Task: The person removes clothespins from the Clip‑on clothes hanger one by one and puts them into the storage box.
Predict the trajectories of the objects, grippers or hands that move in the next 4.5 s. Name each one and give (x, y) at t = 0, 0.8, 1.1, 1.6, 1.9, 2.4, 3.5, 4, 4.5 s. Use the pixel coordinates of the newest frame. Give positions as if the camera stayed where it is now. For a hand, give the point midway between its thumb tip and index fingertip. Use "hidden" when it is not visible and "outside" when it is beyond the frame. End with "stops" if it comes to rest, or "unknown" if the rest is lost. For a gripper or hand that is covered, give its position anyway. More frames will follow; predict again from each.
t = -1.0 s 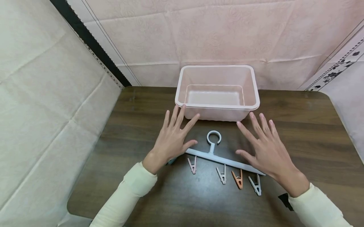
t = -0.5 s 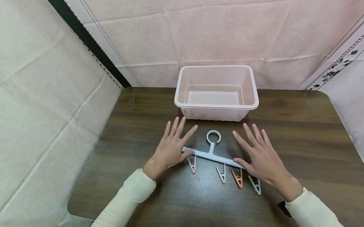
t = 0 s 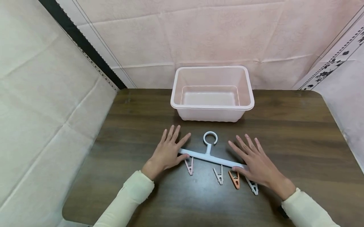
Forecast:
light blue clip hanger: (208, 157) (207, 156) (207, 156) (209, 151) (210, 144) (209, 138) (205, 125) (200, 122) (197, 121)
pale blue clothespin: (254, 188) (254, 183) (254, 184) (259, 178) hidden hidden hidden (261, 125) (256, 124)
orange clothespin: (235, 180) (240, 177) (240, 178) (244, 171) (247, 165) (247, 155) (247, 138) (245, 131) (242, 128)
white clothespin: (219, 176) (220, 174) (220, 174) (222, 168) (225, 161) (225, 154) (224, 139) (220, 135) (218, 133)
left hand: (188, 145) (184, 153) (184, 154) (184, 149) (186, 143) (185, 139) (180, 130) (175, 128) (173, 128)
right hand: (230, 155) (230, 160) (231, 161) (234, 154) (237, 148) (236, 141) (238, 123) (252, 114) (257, 116)

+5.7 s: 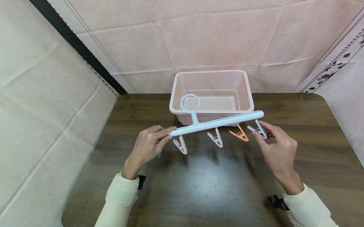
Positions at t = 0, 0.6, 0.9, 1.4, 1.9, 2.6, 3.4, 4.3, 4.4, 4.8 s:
pale blue clothespin: (259, 131) (263, 130) (263, 130) (264, 129) (265, 129) (267, 129) (262, 121) (252, 105) (251, 104) (248, 98)
orange clothespin: (241, 134) (240, 135) (240, 135) (236, 139) (235, 139) (234, 135) (232, 137) stops
right hand: (256, 127) (258, 127) (259, 127) (260, 126) (263, 127) (266, 127) (261, 117) (250, 104) (250, 102) (246, 97)

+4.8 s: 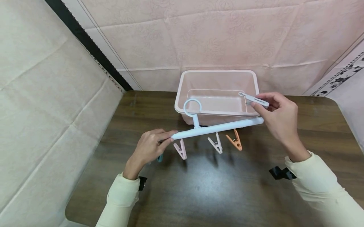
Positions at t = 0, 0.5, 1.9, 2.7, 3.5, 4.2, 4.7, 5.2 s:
pale blue clothespin: (255, 100) (251, 94) hidden hidden hidden hidden hidden hidden
right hand: (253, 99) (249, 94) (239, 99) (238, 95) (240, 100) (245, 112) (244, 120) (239, 125)

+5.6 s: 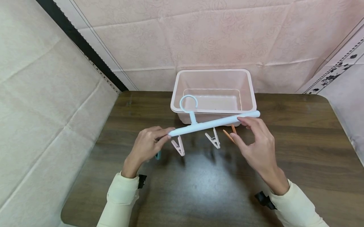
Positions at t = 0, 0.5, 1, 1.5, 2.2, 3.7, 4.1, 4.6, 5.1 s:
orange clothespin: (232, 134) (233, 133) (234, 134) (234, 133) (239, 133) (246, 129) stops
right hand: (233, 126) (233, 129) (231, 131) (232, 130) (235, 130) (242, 127) (245, 127) (249, 128) (247, 131)

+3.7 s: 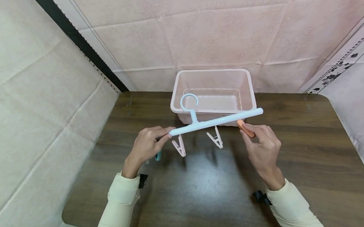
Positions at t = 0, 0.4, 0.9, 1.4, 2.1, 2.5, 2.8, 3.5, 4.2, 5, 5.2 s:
orange clothespin: (246, 129) (247, 129) (250, 128) (248, 129) (247, 131) (247, 129) (247, 125) (248, 111) (246, 103) (246, 94) (246, 93)
right hand: (241, 127) (244, 126) (248, 127) (247, 130) (245, 131) (245, 130) (246, 126) (247, 111) (245, 103) (245, 93) (244, 91)

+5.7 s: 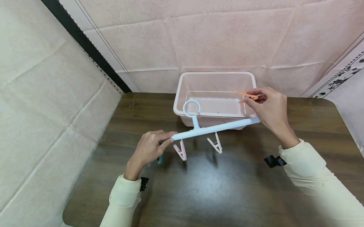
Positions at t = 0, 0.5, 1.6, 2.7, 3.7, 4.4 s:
orange clothespin: (249, 97) (248, 97) (230, 112) stops
right hand: (246, 95) (242, 95) (237, 106) (230, 129) (221, 142) (216, 146)

